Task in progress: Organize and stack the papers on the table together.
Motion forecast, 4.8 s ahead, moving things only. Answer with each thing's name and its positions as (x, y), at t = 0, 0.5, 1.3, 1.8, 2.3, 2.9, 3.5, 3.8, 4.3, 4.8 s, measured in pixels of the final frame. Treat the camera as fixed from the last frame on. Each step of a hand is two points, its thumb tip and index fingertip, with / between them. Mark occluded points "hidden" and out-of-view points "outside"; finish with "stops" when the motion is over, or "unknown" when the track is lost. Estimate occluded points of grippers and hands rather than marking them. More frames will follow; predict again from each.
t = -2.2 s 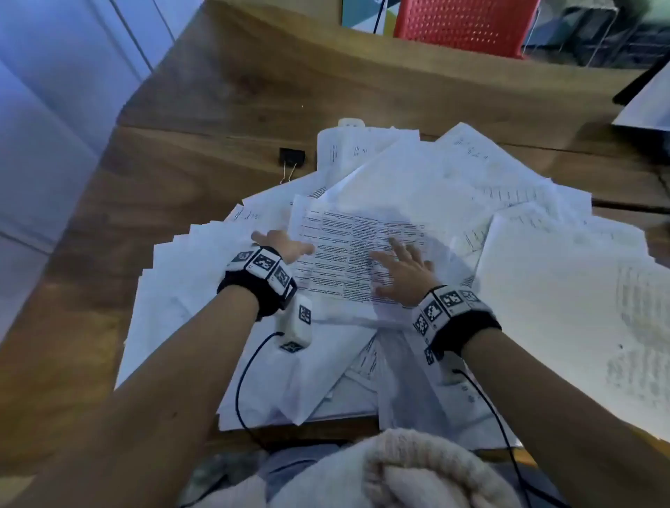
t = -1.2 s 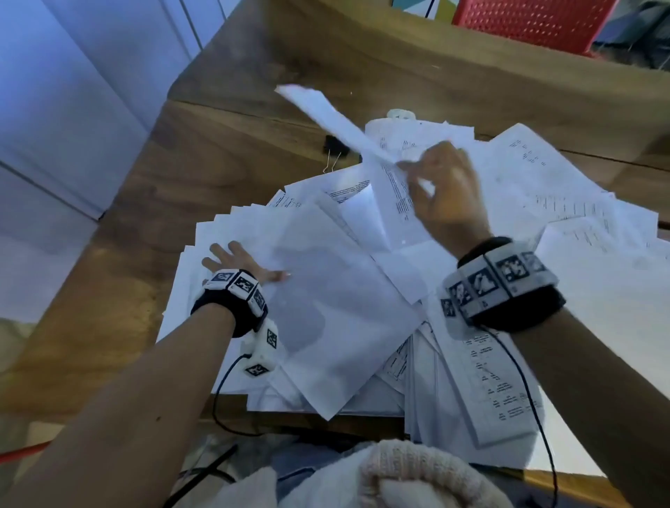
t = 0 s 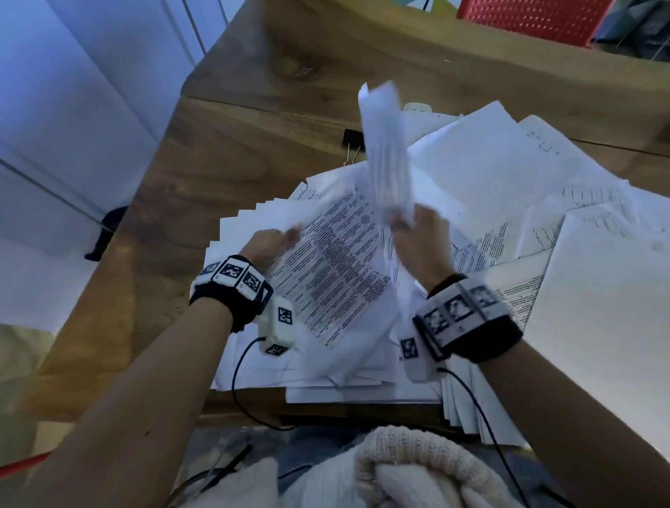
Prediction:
bundle of printed sheets: (330, 262) (365, 206) (366, 224) (367, 234) (358, 221) (345, 197) (333, 176) (378, 39) (382, 124) (415, 219)
left hand: (300, 223)/(296, 251) (279, 235)/(288, 239) unknown
right hand: (395, 215)/(392, 230) (402, 230)/(410, 227) (421, 227)/(455, 195) (449, 196)/(449, 197) (443, 155)/(449, 158) (404, 231)/(412, 235) (387, 212)/(391, 205) (448, 96)/(501, 60) (422, 174)/(426, 149) (494, 229)/(538, 250)

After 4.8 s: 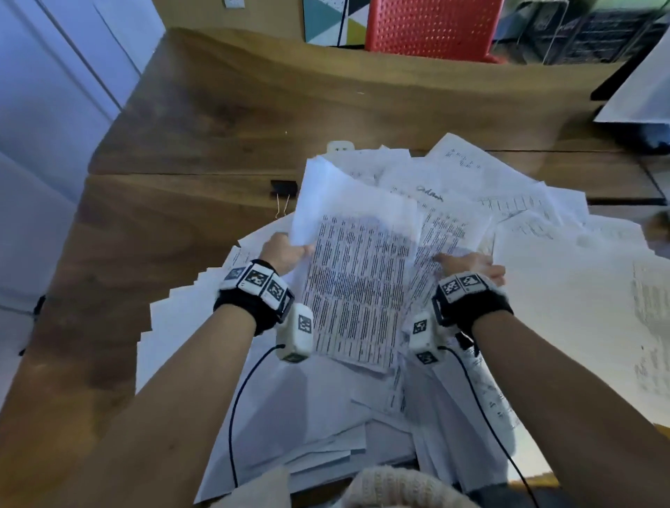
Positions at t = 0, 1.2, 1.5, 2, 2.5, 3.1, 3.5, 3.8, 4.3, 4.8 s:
bundle of printed sheets: (354, 267) (349, 189) (342, 201) (152, 196) (76, 239) (62, 284) stops
bundle of printed sheets: (283, 393) (283, 393) (283, 393) (283, 393) (283, 393) (283, 393) (245, 356) (236, 373) (267, 333) (260, 329)
left hand: (315, 243)/(303, 249) (290, 186)/(269, 170) (298, 224)/(285, 217) (140, 197)/(127, 191) (101, 260)/(102, 260) (159, 313)/(110, 314) (181, 324)/(180, 326) (156, 298)/(192, 343) (192, 363)/(122, 354) (171, 348)/(153, 318)
right hand: (435, 256)/(479, 267) (401, 201)/(413, 163) (388, 213)/(382, 187) (284, 229)/(282, 224) (221, 264)/(226, 253) (190, 363)/(227, 303) (255, 313)/(250, 310) (199, 322)/(219, 326) (263, 292)/(263, 291) (214, 407)/(208, 399)

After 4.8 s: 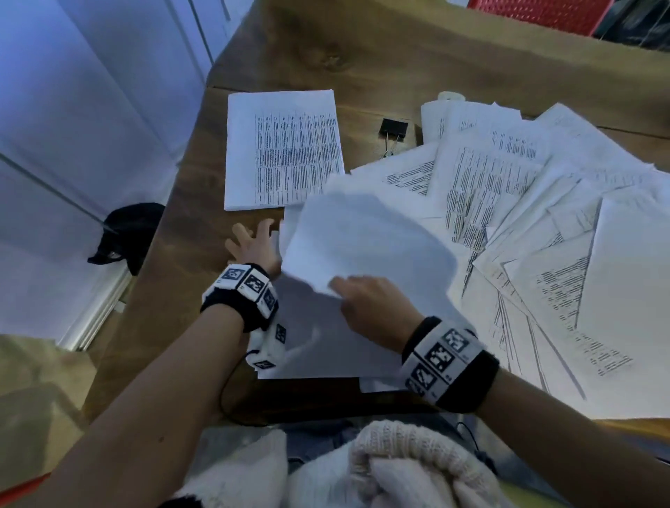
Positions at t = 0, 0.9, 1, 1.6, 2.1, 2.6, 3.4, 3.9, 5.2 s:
bundle of printed sheets: (366, 251) (349, 275) (348, 264) (361, 264) (358, 267) (366, 242) (383, 224) (375, 208) (401, 257)
left hand: (284, 253)/(269, 224) (297, 258)/(296, 258) (291, 253)/(298, 250) (286, 238)/(277, 246) (292, 204)/(311, 217) (316, 211)/(319, 204) (336, 262)/(337, 264) (329, 174)/(314, 179) (301, 237)/(308, 249)
right hand: (346, 299)/(335, 294) (359, 263)/(354, 240) (388, 221)/(399, 183) (561, 90)/(551, 99) (444, 245)/(434, 247) (404, 214)/(404, 203) (356, 291)/(365, 259) (426, 205)/(425, 193) (441, 261)/(446, 270)

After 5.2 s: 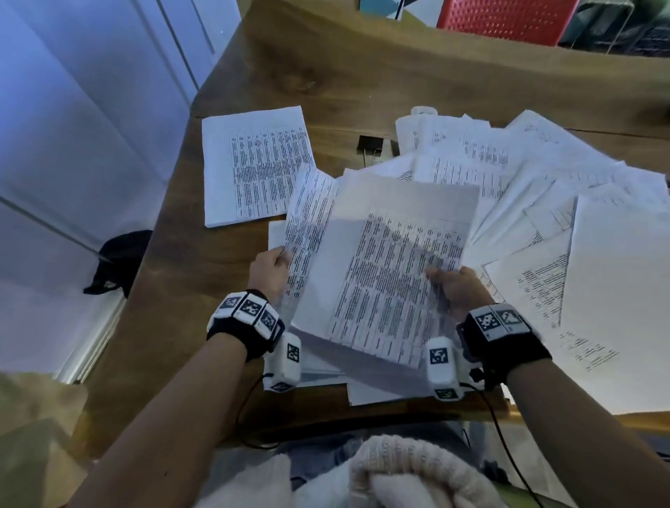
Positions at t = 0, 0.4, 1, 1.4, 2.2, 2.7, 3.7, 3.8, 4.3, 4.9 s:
bundle of printed sheets: (382, 267) (350, 254) (352, 126) (333, 145) (258, 154) stops
bundle of printed sheets: hidden (347, 311) (347, 311) (347, 311) (347, 311) (347, 311) (339, 254) (341, 259) (342, 260) (316, 119)
left hand: (284, 254)/(292, 265) (283, 230)/(303, 246) (283, 137)/(277, 127) (278, 193)/(272, 180) (222, 200)/(210, 193) (281, 223)/(234, 226) (324, 220)/(298, 211) (320, 226)/(291, 224) (328, 247)/(313, 266) (260, 159)/(252, 154)
right hand: (422, 269)/(430, 277) (391, 253)/(405, 214) (418, 144)/(439, 123) (380, 202)/(384, 180) (321, 189)/(322, 181) (345, 226)/(352, 204) (437, 212)/(428, 211) (422, 206)/(409, 207) (386, 317)/(376, 308) (394, 191)/(394, 166)

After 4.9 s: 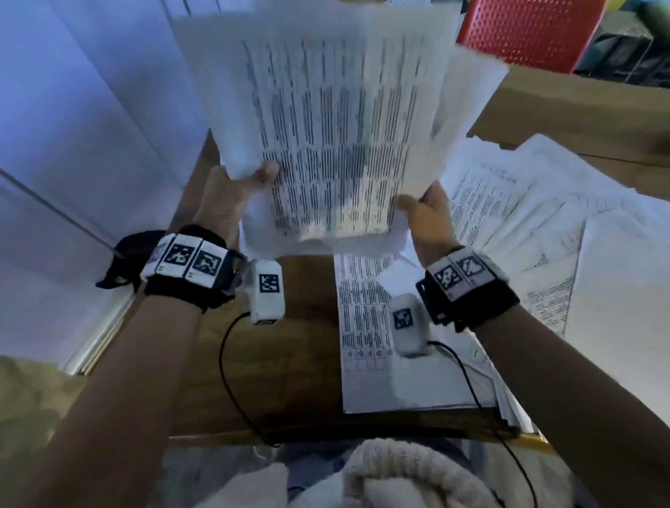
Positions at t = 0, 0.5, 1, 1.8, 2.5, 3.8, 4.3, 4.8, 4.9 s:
bundle of printed sheets: (325, 131) (324, 179) (284, 141) (274, 171) stops
loose bundle of printed sheets: hidden hidden hidden hidden (645, 308) (614, 265) (573, 210) (552, 233) (557, 232)
left hand: (269, 166)/(262, 161) (298, 192)/(285, 185) (247, 190)/(239, 184) (238, 207)/(213, 201) (435, 250)/(427, 257) (492, 276)/(457, 271) (465, 252)/(455, 261) (507, 240)/(462, 239) (515, 241)/(485, 223)
right hand: (396, 204)/(398, 180) (373, 208)/(382, 171) (352, 204)/(351, 198) (319, 209)/(332, 203) (465, 279)/(509, 245) (533, 280)/(535, 271) (608, 220)/(609, 224) (568, 242)/(597, 215) (564, 245)/(595, 214)

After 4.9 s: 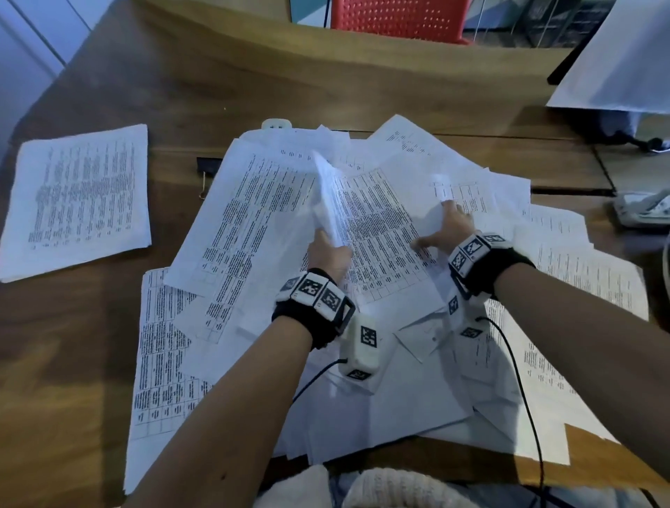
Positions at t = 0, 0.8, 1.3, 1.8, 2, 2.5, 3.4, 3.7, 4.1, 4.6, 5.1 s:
loose bundle of printed sheets: (379, 239) (366, 262) (339, 208) (309, 118) (312, 181) (319, 140) (291, 275) (313, 277) (299, 280) (298, 227) (288, 133)
left hand: (349, 250)/(325, 230) (325, 255)/(300, 226) (292, 212)/(271, 187) (212, 131)/(206, 127) (275, 197)/(267, 174) (259, 155)/(243, 127) (228, 254)/(244, 278) (284, 261)/(279, 277) (235, 273)/(249, 293) (258, 249)/(262, 249) (231, 166)/(222, 160)
right hand: (408, 245)/(445, 204) (387, 276)/(435, 258) (390, 238)/(418, 241) (440, 144)/(459, 118) (387, 218)/(390, 178) (400, 191)/(429, 147) (417, 226)/(409, 250) (409, 278)/(405, 266) (434, 288)/(424, 268) (375, 234)/(399, 220) (404, 183)/(443, 154)

